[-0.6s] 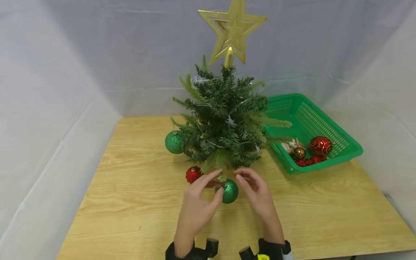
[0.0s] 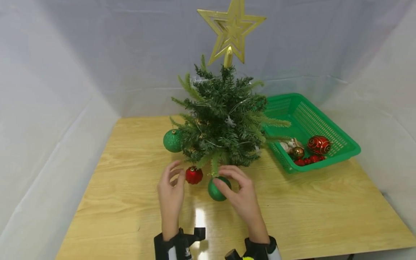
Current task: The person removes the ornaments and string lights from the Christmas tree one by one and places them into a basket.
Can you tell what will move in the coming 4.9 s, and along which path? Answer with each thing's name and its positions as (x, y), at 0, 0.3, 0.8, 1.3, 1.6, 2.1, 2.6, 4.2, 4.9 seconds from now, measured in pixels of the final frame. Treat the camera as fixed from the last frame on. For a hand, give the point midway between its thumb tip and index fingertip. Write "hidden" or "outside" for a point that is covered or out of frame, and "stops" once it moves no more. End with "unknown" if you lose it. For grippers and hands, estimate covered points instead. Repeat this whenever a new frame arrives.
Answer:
green glitter bauble: (219, 188) (219, 186) (215, 178) (241, 193) (260, 188) (298, 148) (305, 133) hidden hidden
left hand: (177, 164) (180, 154) (188, 158) (187, 159) (187, 159) (187, 159) (187, 161) (186, 164) (186, 164)
right hand: (210, 177) (214, 176) (215, 173) (258, 175) (265, 174) (291, 136) (296, 131) (299, 134) (300, 135)

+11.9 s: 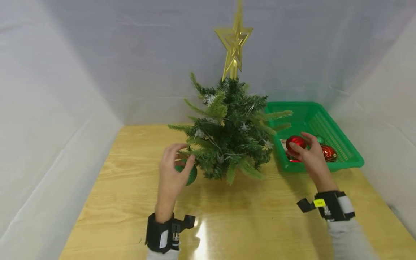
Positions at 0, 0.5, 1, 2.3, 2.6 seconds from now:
red ribbed bauble: (296, 145) (287, 140) hidden hidden (284, 137)
right hand: (286, 137) (278, 134) (276, 133) unknown

